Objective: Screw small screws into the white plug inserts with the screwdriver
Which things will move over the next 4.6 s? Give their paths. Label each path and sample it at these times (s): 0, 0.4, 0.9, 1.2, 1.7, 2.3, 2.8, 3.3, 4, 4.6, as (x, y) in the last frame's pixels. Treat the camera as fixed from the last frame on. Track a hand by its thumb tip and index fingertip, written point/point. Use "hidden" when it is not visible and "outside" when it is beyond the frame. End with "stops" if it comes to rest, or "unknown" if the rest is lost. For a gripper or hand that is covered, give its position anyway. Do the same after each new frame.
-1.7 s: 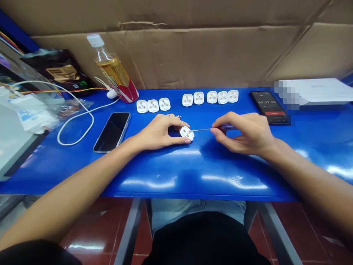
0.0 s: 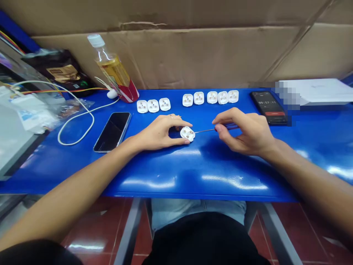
left hand: (192, 143)/(194, 127) (191, 138)/(195, 122) (192, 134)/(195, 130) (191, 133)/(192, 132) (191, 129)/(192, 127) (191, 145)/(193, 126) stops
right hand: (218, 128)/(214, 125) (225, 124)/(220, 125) (224, 127)/(222, 124) (223, 126)/(220, 124) (215, 128)/(219, 123) (217, 129)/(219, 126) (217, 130)/(217, 128) (217, 130)/(217, 127) (218, 129)/(217, 127) (218, 131)/(213, 123)

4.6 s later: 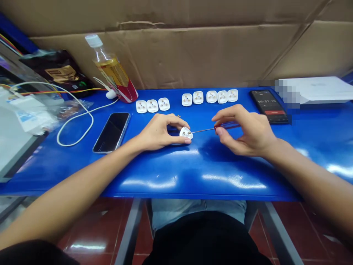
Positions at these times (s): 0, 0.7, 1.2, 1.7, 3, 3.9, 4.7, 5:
right hand: (218, 131)/(212, 123) (215, 128)/(213, 123) (214, 126)/(213, 119) (213, 124)/(212, 119) (213, 125)/(214, 121) (215, 126)/(212, 120) (212, 125)/(213, 122) (211, 126)/(214, 124)

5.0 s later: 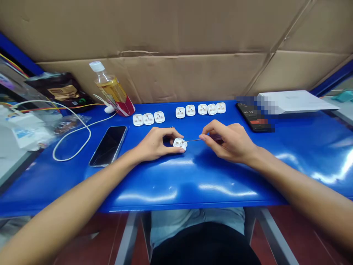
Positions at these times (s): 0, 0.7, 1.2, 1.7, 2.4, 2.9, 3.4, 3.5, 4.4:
left hand: (185, 152)/(184, 140) (185, 151)/(184, 140) (186, 151)/(184, 140) (187, 152)/(183, 139) (168, 135)/(169, 129) (172, 132)/(171, 131) (170, 131)/(172, 131) (170, 131)/(172, 131) (172, 126)/(172, 126)
right hand: (202, 137)/(204, 136) (201, 138)/(205, 136) (198, 135)/(203, 136) (199, 136)/(205, 137) (206, 134)/(210, 128) (203, 140)/(203, 134) stops

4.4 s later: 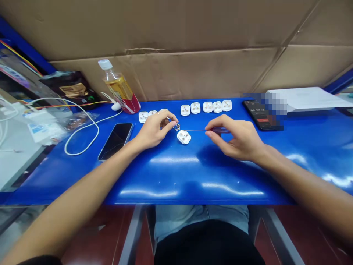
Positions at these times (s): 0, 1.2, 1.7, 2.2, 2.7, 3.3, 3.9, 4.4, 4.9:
small metal screw: (177, 123) (183, 126) (184, 128) (189, 130) (188, 133) (186, 134) (186, 135) (187, 136) hidden
left hand: (177, 123)/(177, 123) (186, 127)/(182, 124) (185, 129)/(182, 127) (190, 133)/(189, 128) (185, 145)/(185, 129) (185, 144)/(186, 131) (185, 145)/(186, 132) (187, 146)/(187, 132) (188, 146)/(188, 132)

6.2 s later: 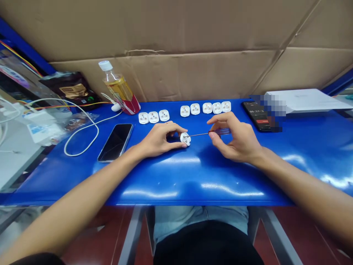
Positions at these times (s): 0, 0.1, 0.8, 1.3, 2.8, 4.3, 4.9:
screwdriver with red and clear handle: (211, 133) (211, 134) (211, 132) (211, 134) (210, 134) (212, 133) (212, 145)
left hand: (188, 147)/(188, 133) (188, 147)/(188, 134) (188, 148)/(189, 134) (188, 148)/(189, 135) (189, 149)/(189, 135) (176, 135)/(180, 120) (176, 129)/(176, 129)
right hand: (211, 135)/(209, 125) (210, 132)/(210, 124) (209, 135)/(210, 127) (210, 135)/(210, 126) (208, 136)/(211, 131) (210, 132)/(213, 133) (206, 135)/(209, 135)

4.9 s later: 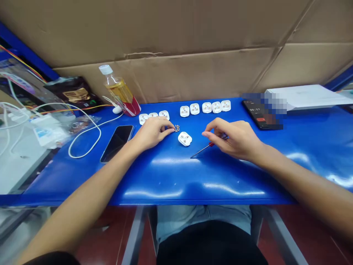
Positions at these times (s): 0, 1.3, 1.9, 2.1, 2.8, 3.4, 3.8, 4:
screwdriver with red and clear handle: (211, 144) (208, 140) (213, 141) (214, 141) (216, 138) (213, 133) stops
left hand: (175, 130)/(175, 130) (166, 134)/(166, 136) (162, 136)/(163, 139) (164, 140)/(163, 140) (182, 140)/(185, 138) (184, 140)/(183, 143) stops
right hand: (204, 135)/(207, 134) (199, 141)/(202, 142) (201, 144)/(206, 145) (202, 145)/(207, 144) (210, 136)/(212, 138) (211, 136)/(211, 133) (209, 137)/(210, 134) (209, 136)/(209, 135)

